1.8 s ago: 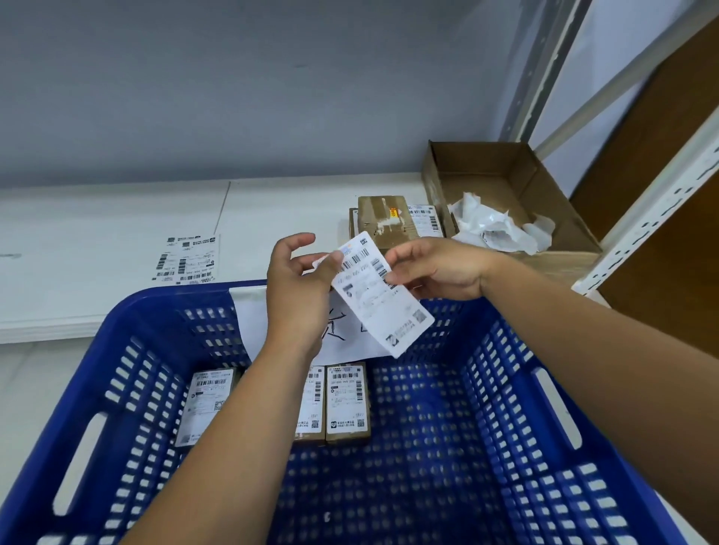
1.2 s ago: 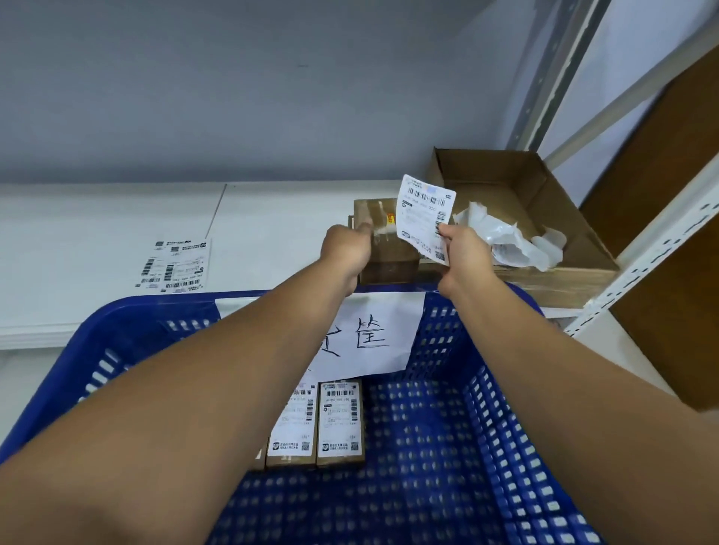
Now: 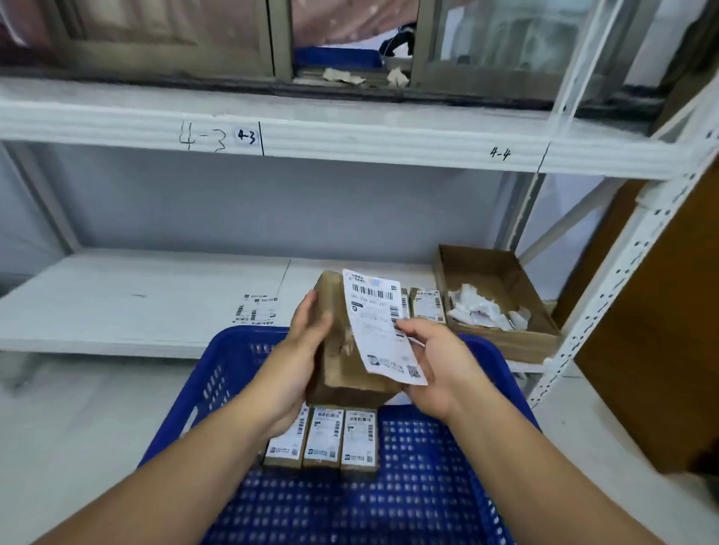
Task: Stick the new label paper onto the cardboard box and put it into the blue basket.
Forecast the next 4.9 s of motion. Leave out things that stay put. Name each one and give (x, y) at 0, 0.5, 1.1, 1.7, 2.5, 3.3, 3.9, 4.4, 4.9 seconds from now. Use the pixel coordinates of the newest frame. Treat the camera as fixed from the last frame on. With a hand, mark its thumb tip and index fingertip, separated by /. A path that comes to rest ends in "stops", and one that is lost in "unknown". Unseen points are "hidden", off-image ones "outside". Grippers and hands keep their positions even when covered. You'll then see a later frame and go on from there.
new white shipping label: (380, 326) (384, 357) (375, 358) (374, 365) (374, 367) (377, 371) (356, 358) (367, 372) (344, 359)
small taped cardboard box: (352, 340) (370, 378) (369, 378) (368, 385) (371, 383) (371, 381) (350, 371) (366, 383) (344, 374)
left hand: (341, 314)/(328, 283) (347, 345)/(329, 294) (320, 328)/(329, 298) (316, 332)/(327, 299) (328, 339)/(332, 306) (355, 352)/(332, 307) (330, 339)/(310, 296) (340, 347)/(336, 301) (317, 338)/(310, 296)
right hand: (391, 325)/(376, 329) (405, 348)/(392, 348) (399, 345)/(392, 347) (397, 350)/(389, 351) (398, 350)/(392, 352) (399, 350)/(394, 351) (400, 334)/(414, 307) (368, 351)/(357, 328) (355, 383)/(349, 328)

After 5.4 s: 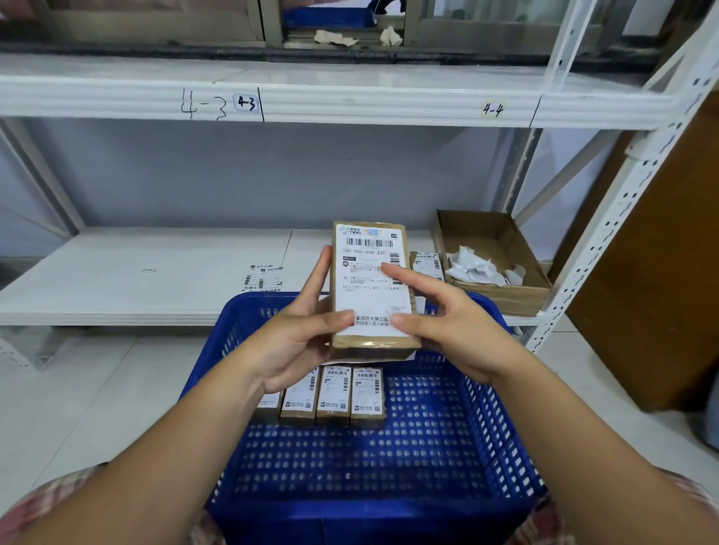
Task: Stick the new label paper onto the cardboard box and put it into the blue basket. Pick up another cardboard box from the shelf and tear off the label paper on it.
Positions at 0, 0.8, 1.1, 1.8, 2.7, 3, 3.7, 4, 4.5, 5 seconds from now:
new white shipping label: (372, 280) (368, 298) (373, 293) (407, 385) (404, 400) stops
small taped cardboard box: (373, 290) (368, 307) (372, 304) (413, 394) (407, 410) (407, 411) (404, 406) (410, 410) stops
left hand: (369, 324)/(344, 247) (379, 341)/(361, 261) (344, 285)/(349, 262) (351, 362)/(358, 356) (361, 419)/(370, 395) (355, 429)/(363, 403) (354, 432)/(367, 406) (371, 368)/(378, 357) (359, 298)/(362, 292) (355, 301)/(365, 289)
right hand: (387, 315)/(383, 264) (369, 344)/(375, 270) (381, 316)/(391, 256) (420, 396)/(427, 387) (412, 403)/(414, 397) (416, 414)/(415, 392) (409, 415)/(406, 395) (412, 358)/(415, 353) (378, 279)/(402, 261) (369, 281)/(387, 265)

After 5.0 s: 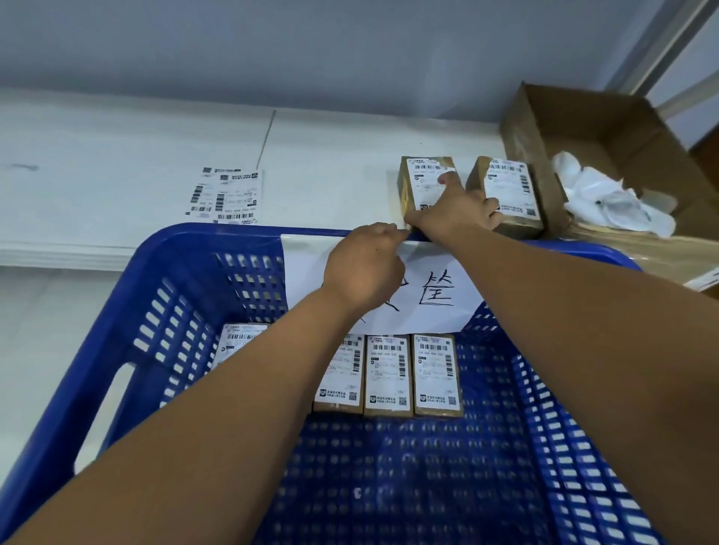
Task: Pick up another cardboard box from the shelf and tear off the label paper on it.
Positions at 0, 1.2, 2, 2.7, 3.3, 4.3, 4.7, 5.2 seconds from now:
small taped cardboard box: (428, 190) (657, 506) outside outside outside outside outside outside
worn white shipping label: (429, 183) (652, 500) outside outside outside outside outside outside

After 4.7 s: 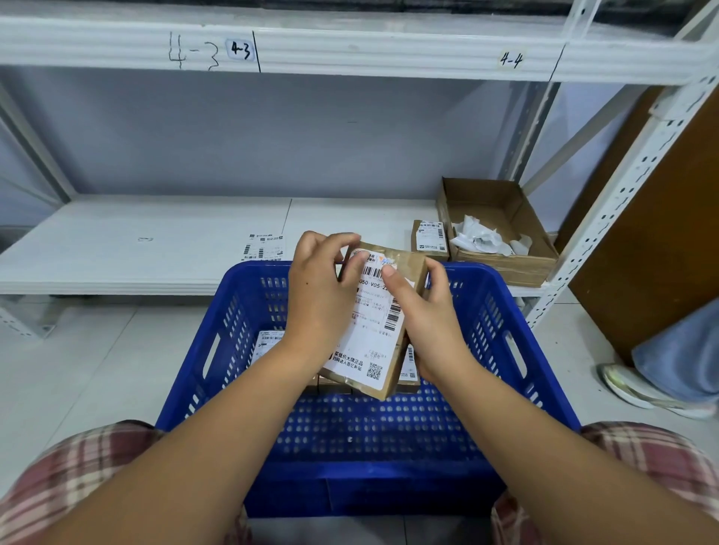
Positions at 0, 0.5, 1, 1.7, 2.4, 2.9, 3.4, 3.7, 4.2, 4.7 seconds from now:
small taped cardboard box: (371, 320) (372, 325) (369, 324) (373, 326) (369, 348) (371, 346) (370, 345) (371, 345) (375, 324) (370, 330)
worn white shipping label: (366, 320) (368, 325) (368, 322) (373, 325) (367, 347) (368, 345) (367, 344) (370, 342) (373, 326) (367, 330)
left hand: (358, 247)/(356, 233) (348, 249)/(357, 254) (366, 247)/(368, 246) (366, 248)/(357, 252) (382, 277)/(372, 274) (376, 274)/(372, 280) (379, 270)/(374, 272) (380, 269)/(379, 270) (380, 271)/(376, 236) (376, 277)/(377, 275)
right hand: (380, 269)/(401, 258) (380, 267)/(395, 258) (394, 257)/(391, 260) (411, 250)/(395, 262) (385, 271)/(382, 280) (387, 272)/(383, 285) (389, 270)/(384, 281) (393, 269)/(388, 280) (399, 258)/(393, 271) (390, 262)/(388, 268)

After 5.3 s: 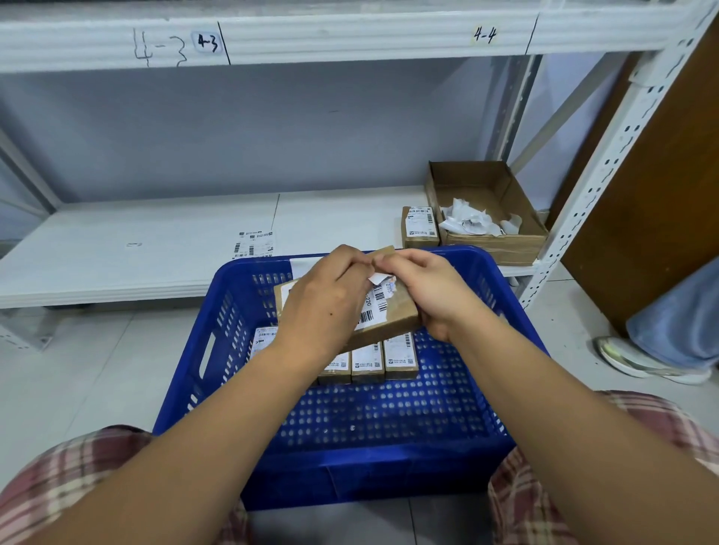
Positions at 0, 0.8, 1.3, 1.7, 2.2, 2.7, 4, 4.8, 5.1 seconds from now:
small taped cardboard box: (348, 303) (350, 303) (350, 306) (348, 312) (340, 325) (346, 323) (366, 317) (355, 325) (361, 335)
worn white shipping label: (359, 303) (367, 301) (368, 304) (366, 310) (360, 315) (363, 310) (369, 319) (364, 330) (368, 337)
left hand: (368, 277)/(367, 271) (362, 270)/(366, 265) (368, 274)/(360, 277) (364, 278)/(358, 285) (351, 295)/(378, 244) (356, 288)/(369, 279) (369, 283)/(376, 272) (355, 294)/(368, 291) (366, 302)/(371, 298)
right hand: (369, 260)/(373, 257) (373, 254)/(394, 249) (372, 256)/(393, 255) (360, 264)/(377, 267) (362, 269)/(372, 276) (373, 256)/(361, 277) (388, 258)/(381, 261) (387, 286)/(364, 270) (374, 289)/(370, 281)

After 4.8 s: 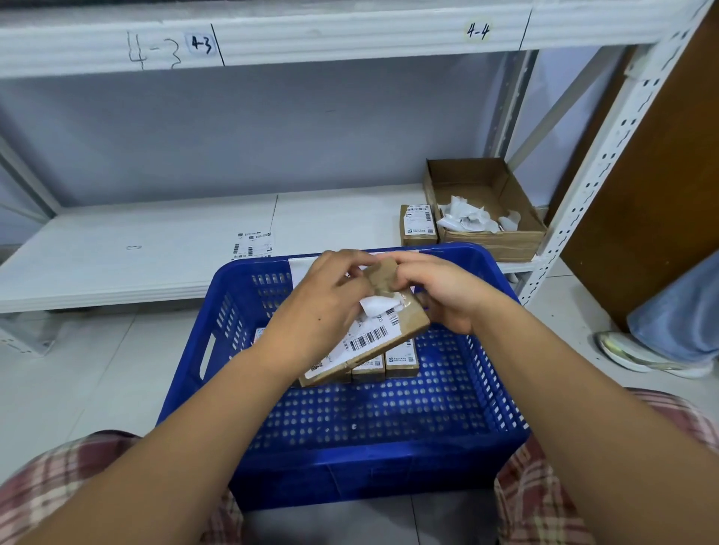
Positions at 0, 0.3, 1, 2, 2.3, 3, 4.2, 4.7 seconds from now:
small taped cardboard box: (352, 323) (358, 332) (366, 321) (370, 320) (373, 320) (367, 306) (347, 280) (353, 295)
worn white shipping label: (361, 328) (364, 335) (389, 313) (392, 312) (393, 313) (381, 301) (320, 262) (337, 273)
left hand: (351, 292)/(364, 289) (362, 300)/(368, 295) (360, 303)/(366, 299) (358, 306)/(367, 305) (354, 309)/(364, 312) (367, 297)/(368, 276) (336, 263)/(337, 272) (353, 276)/(351, 286)
right hand: (383, 284)/(360, 268) (370, 287)/(367, 279) (376, 280)/(378, 282) (381, 278)/(387, 281) (382, 278)/(392, 281) (380, 265)/(382, 268) (357, 298)/(364, 248) (342, 295)/(363, 237)

